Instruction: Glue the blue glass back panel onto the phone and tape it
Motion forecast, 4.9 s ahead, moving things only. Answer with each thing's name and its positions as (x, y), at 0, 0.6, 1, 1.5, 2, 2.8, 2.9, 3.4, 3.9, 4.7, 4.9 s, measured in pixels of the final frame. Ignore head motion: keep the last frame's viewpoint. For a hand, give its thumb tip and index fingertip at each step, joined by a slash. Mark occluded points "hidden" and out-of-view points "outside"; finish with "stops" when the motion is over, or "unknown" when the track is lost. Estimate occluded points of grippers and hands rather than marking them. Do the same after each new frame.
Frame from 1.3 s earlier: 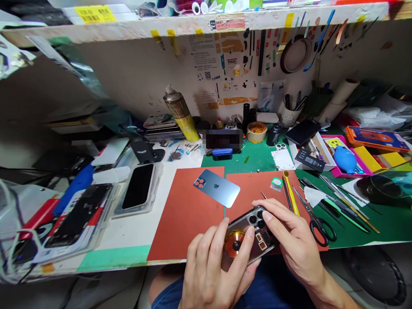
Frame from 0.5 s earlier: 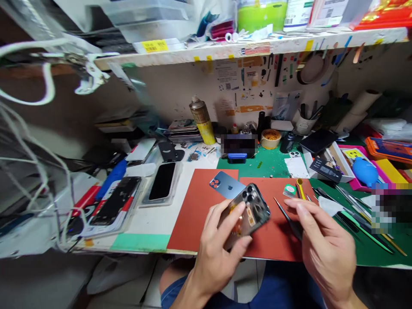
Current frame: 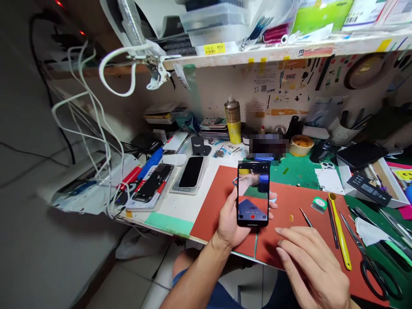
smartphone with exposed back and copper coil: (253, 194) (273, 155) (265, 159) stops
left hand: (238, 185)/(259, 180) (250, 143)/(289, 149) (243, 148)/(275, 145) (240, 149)/(276, 152) (243, 150)/(273, 147) (243, 149)/(275, 152) (243, 149)/(277, 153) (244, 150)/(268, 145) (245, 149)/(272, 145) (243, 149)/(272, 146) (243, 150)/(276, 151)
right hand: (290, 250)/(277, 248) (282, 209)/(269, 199) (261, 197)/(255, 183) (265, 205)/(256, 195) (260, 202)/(254, 185) (262, 206)/(255, 188) (264, 206)/(255, 189) (260, 205)/(250, 188) (259, 208)/(245, 190) (261, 206)/(250, 184) (263, 206)/(251, 184)

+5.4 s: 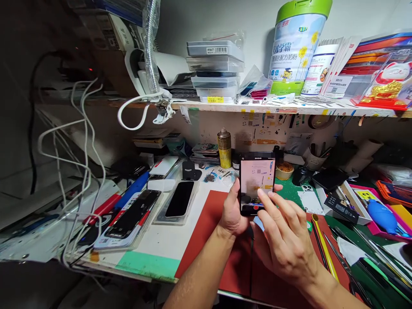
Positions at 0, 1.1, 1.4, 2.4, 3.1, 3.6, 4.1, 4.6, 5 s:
right hand: (259, 224)/(254, 213) (256, 226)/(249, 215) (257, 226)/(249, 209) (263, 242)/(253, 235) (263, 235)/(254, 222) (268, 231)/(261, 222) (262, 225)/(258, 211) (259, 228)/(259, 217) (252, 229)/(251, 214)

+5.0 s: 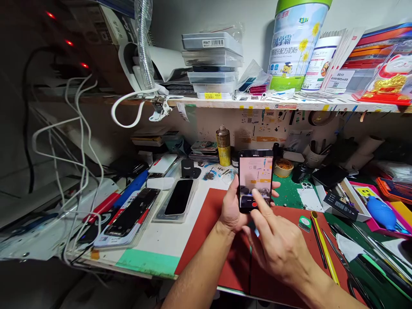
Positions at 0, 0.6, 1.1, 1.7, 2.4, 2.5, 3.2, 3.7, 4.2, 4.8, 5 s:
right hand: (251, 227)/(250, 213) (263, 234)/(255, 228) (267, 244)/(257, 236) (257, 237)/(251, 226) (255, 241)/(252, 233) (255, 241)/(252, 233) (259, 236)/(256, 225) (259, 238)/(256, 231) (259, 236)/(255, 225) (261, 239)/(257, 231) (265, 240)/(257, 232)

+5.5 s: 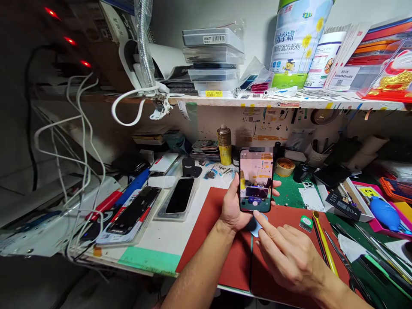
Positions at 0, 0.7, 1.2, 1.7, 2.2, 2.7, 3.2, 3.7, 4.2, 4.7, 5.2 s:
smartphone with exposed back and copper coil: (256, 182) (255, 182) (256, 181) (255, 181) (256, 182) (256, 182) (260, 181) (259, 226) (247, 254) (248, 254) (248, 257)
left hand: (240, 171)/(270, 174) (240, 171)/(269, 177) (239, 171)/(266, 169) (239, 171)/(266, 170) (239, 172)/(262, 171) (241, 173)/(265, 174) (250, 174)/(269, 172) (241, 223)/(242, 208) (259, 280)/(243, 238) (258, 269)/(243, 235) (254, 271)/(242, 242)
right hand: (269, 245)/(258, 236) (274, 232)/(266, 223) (280, 213)/(274, 208) (268, 228)/(261, 216) (274, 208)/(270, 196) (280, 210)/(276, 192) (276, 218)/(279, 198) (280, 243)/(265, 227) (270, 269)/(253, 253) (269, 270)/(255, 253) (258, 280)/(253, 259)

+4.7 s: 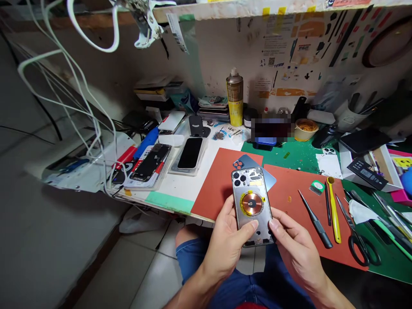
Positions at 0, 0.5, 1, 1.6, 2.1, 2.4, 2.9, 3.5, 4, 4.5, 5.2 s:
smartphone with exposed back and copper coil: (252, 206) (252, 209) (255, 208) (256, 211) (256, 211) (255, 211) (255, 213) (256, 218) (255, 222) stops
left hand: (261, 219)/(249, 191) (258, 220)/(247, 197) (261, 222)/(249, 196) (260, 222)/(251, 199) (260, 226)/(252, 197) (252, 223)/(248, 197) (255, 225)/(252, 198) (237, 205)/(243, 192) (246, 197)/(243, 200) (247, 203)/(243, 199) (243, 193)/(238, 205)
right hand: (272, 220)/(259, 206) (260, 227)/(256, 211) (260, 224)/(258, 212) (260, 227)/(259, 214) (261, 230)/(262, 215) (261, 226)/(258, 213) (262, 229)/(260, 216) (263, 236)/(260, 219) (261, 240)/(258, 223) (264, 236)/(260, 222) (261, 243)/(260, 225)

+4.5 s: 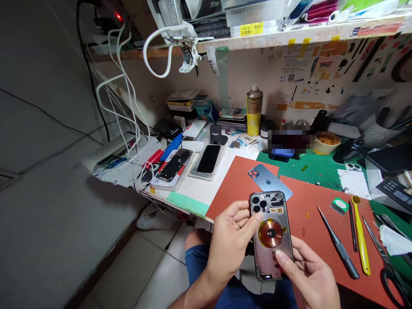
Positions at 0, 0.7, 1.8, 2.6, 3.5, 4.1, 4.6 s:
smartphone with exposed back and copper coil: (271, 235) (271, 235) (249, 213) (256, 209) stops
left hand: (265, 212)/(260, 208) (261, 202)/(254, 214) (229, 188)/(263, 196) (237, 186)/(272, 197) (238, 186)/(268, 193) (238, 187)/(271, 198) (238, 186)/(270, 198)
right hand: (280, 250)/(275, 234) (276, 257)/(274, 238) (286, 269)/(276, 264) (265, 275)/(256, 264) (270, 267)/(262, 264) (273, 256)/(266, 250) (258, 262)/(254, 246)

